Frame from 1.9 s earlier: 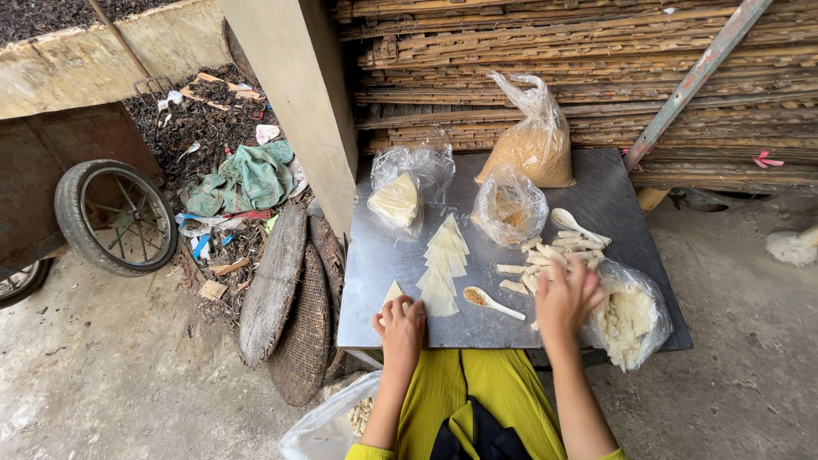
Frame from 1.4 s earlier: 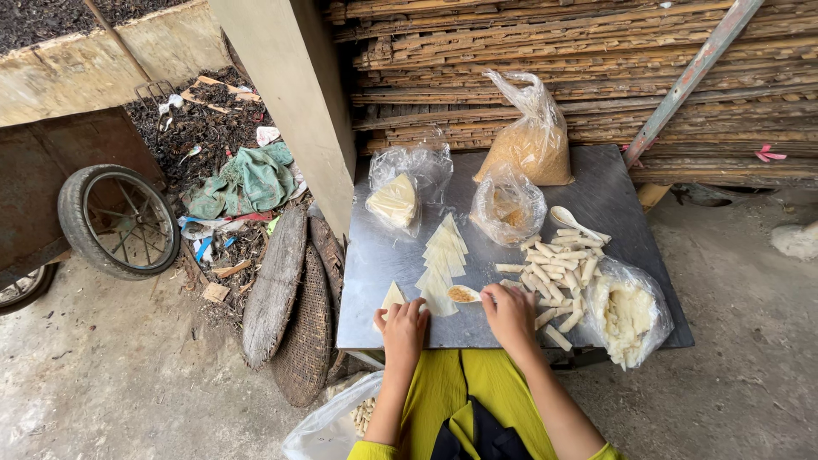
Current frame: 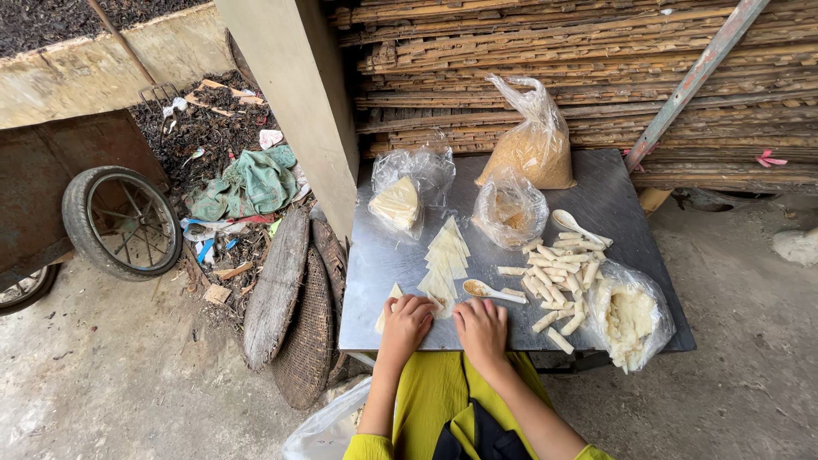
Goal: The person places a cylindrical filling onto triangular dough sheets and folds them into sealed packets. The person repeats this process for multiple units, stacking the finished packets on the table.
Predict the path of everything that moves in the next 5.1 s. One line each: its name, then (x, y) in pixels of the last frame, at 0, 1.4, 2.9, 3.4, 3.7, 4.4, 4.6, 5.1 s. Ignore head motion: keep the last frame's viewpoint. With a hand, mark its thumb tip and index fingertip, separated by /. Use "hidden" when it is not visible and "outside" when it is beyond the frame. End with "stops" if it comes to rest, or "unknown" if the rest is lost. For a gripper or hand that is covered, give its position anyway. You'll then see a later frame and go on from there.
white soup spoon with brown filling: (489, 291) (489, 291) (489, 291) (489, 291) (489, 291) (489, 291) (488, 292) (533, 234)
triangular dough sheet: (442, 305) (434, 305) (427, 302) (423, 297) hidden hidden hidden hidden
triangular dough sheet: (437, 284) (437, 284) (437, 284) (437, 284) (437, 284) (437, 284) (442, 281) (446, 308)
left hand: (430, 316)/(433, 307) (432, 322)/(432, 316) (426, 307)/(425, 301) (422, 307)/(423, 297) (418, 305)/(420, 291) (426, 292)/(428, 289) (430, 286)/(428, 282) (442, 323)/(442, 311)
right hand: (454, 314)/(458, 310) (441, 320)/(440, 314) (433, 309)/(433, 301) (438, 303)/(431, 294) (428, 312)/(429, 289) (548, 265)/(554, 250) (498, 296)/(502, 288) (548, 238)/(546, 240)

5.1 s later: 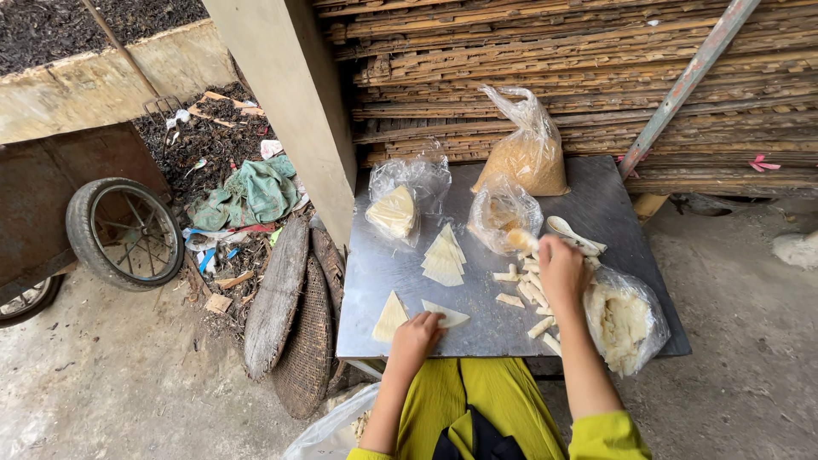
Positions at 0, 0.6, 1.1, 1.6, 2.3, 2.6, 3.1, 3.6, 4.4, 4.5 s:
white soup spoon with brown filling: (529, 241) (507, 235) (529, 237) (450, 328) (454, 330) (453, 328) (451, 329) (476, 317) stops
left hand: (440, 331)/(440, 319) (436, 348)/(439, 334) (436, 350)/(435, 342) (433, 350)/(433, 343) (432, 356)/(433, 345) (432, 353)/(432, 341) (433, 355)/(434, 341) (434, 357)/(437, 333) (435, 347)/(433, 337) (434, 342)/(432, 334)
right hand: (544, 245)/(543, 247) (509, 233)/(507, 234) (547, 235)/(542, 236) (464, 327)/(459, 322) (470, 333)/(464, 325) (471, 333)/(464, 325) (471, 332)/(465, 324) (476, 325)/(483, 310) (442, 346)/(440, 332) (441, 336)/(439, 329)

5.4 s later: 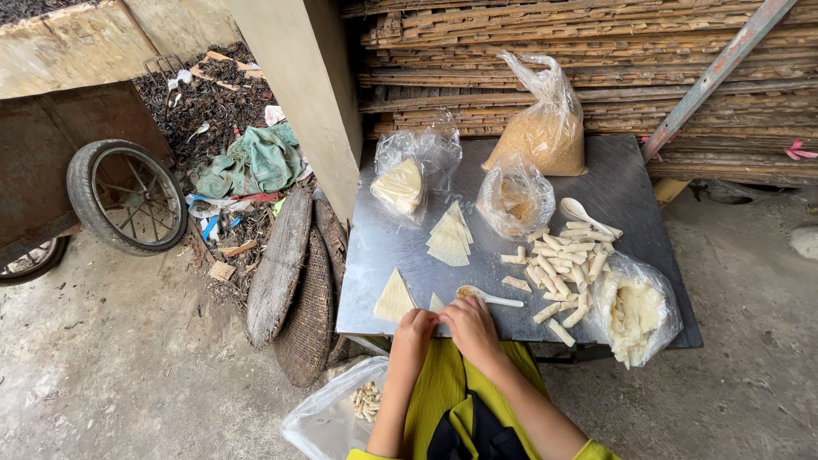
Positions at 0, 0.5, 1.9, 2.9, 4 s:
white soup spoon with brown filling: (484, 298) (484, 298) (484, 298) (484, 298) (532, 210)
triangular dough sheet: (449, 254) (449, 254) (449, 254) (449, 254) (464, 277)
left hand: (434, 321)/(435, 316) (433, 323)/(433, 317) (430, 310)/(427, 301) (428, 295)/(429, 277) (460, 287)/(456, 279)
right hand: (443, 315)/(442, 314) (440, 325)/(441, 317) (443, 310)/(436, 297) (538, 247)/(543, 240) (548, 208)/(547, 216)

